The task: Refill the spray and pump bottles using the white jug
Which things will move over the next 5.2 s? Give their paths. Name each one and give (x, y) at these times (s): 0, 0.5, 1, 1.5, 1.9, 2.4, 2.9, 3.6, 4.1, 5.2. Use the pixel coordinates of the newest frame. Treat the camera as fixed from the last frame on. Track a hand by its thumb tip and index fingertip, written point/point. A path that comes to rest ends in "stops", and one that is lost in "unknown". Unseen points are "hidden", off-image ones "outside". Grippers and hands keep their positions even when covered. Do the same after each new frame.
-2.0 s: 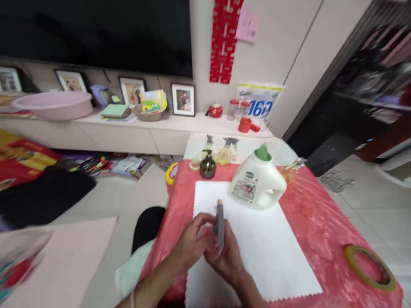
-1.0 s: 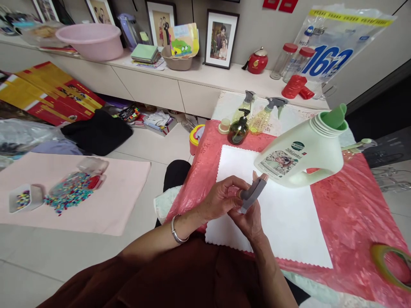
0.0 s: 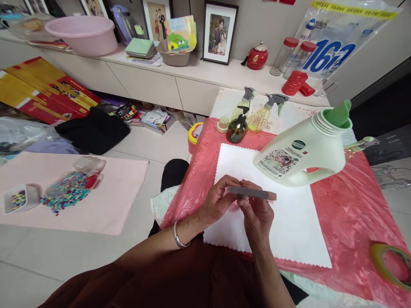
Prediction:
grey spray head with pink trigger: (251, 192) (253, 196) (250, 196) (252, 198) (245, 197) (245, 196) (244, 190) (245, 188) (248, 188) (268, 182)
left hand: (239, 193)/(241, 190) (238, 200)/(243, 190) (248, 203)/(241, 190) (246, 202)/(240, 183) (239, 194)/(242, 187) (241, 196)/(242, 190) (240, 193)/(242, 187) (241, 194)/(242, 193) (240, 196)/(242, 190) (241, 220)/(238, 181)
right hand: (240, 198)/(243, 186) (237, 199)/(244, 190) (241, 204)/(244, 190) (248, 196)/(245, 184) (242, 199)/(244, 188) (241, 200)/(240, 186) (242, 198)/(239, 193) (244, 200)/(240, 188) (238, 201)/(239, 189) (261, 195)/(262, 186)

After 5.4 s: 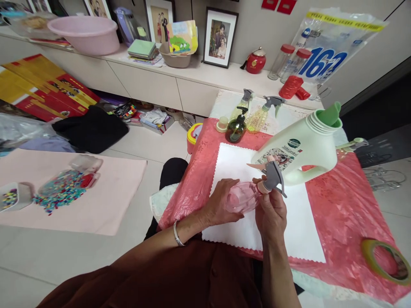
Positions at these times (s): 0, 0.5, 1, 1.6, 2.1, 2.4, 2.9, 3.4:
clear pink spray bottle: (241, 198) (250, 204) (249, 203) (249, 205) (249, 201) (249, 201) (248, 200) (251, 197)
grey spray head with pink trigger: (272, 176) (288, 181) (287, 181) (282, 179) (285, 184) (286, 184) (286, 193) (291, 187)
left hand: (243, 220)/(239, 181) (248, 227)/(247, 186) (249, 225)/(245, 185) (250, 229)/(243, 187) (249, 221)/(241, 185) (250, 225)/(241, 183) (246, 212)/(242, 187) (253, 214)/(243, 185)
right hand: (266, 193)/(264, 181) (283, 196)/(274, 187) (279, 196)/(272, 188) (281, 195)/(273, 188) (274, 195)/(274, 190) (277, 196)/(274, 191) (272, 196)/(285, 182) (248, 204)/(265, 184)

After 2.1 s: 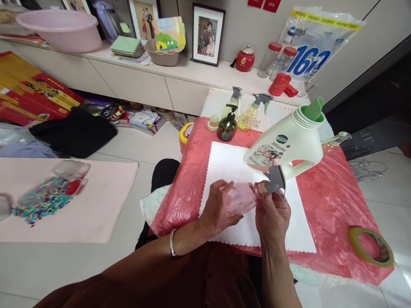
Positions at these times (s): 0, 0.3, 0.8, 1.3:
left hand: (242, 218)/(233, 183) (243, 222)/(233, 181) (239, 210)/(233, 184) (245, 211)/(234, 182)
right hand: (264, 191)/(264, 186) (267, 192)/(265, 187) (262, 192)/(275, 177) (239, 202)/(256, 180)

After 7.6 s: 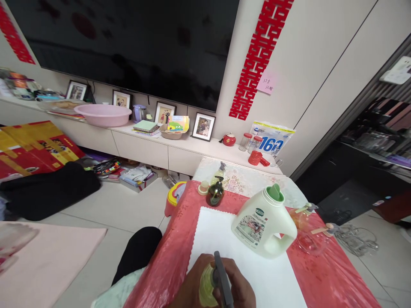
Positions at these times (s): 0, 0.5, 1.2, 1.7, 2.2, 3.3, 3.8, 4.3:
grey spray head with green trigger: (222, 278) (222, 278) (224, 284) (224, 285) (226, 284) (228, 287) (244, 279) (297, 265)
right hand: (219, 288)/(215, 263) (218, 287)/(216, 262) (218, 289)/(216, 261) (221, 288)/(216, 261) (222, 287)/(214, 265) (220, 294)/(212, 270) (229, 283)/(224, 261) (287, 262)/(276, 243)

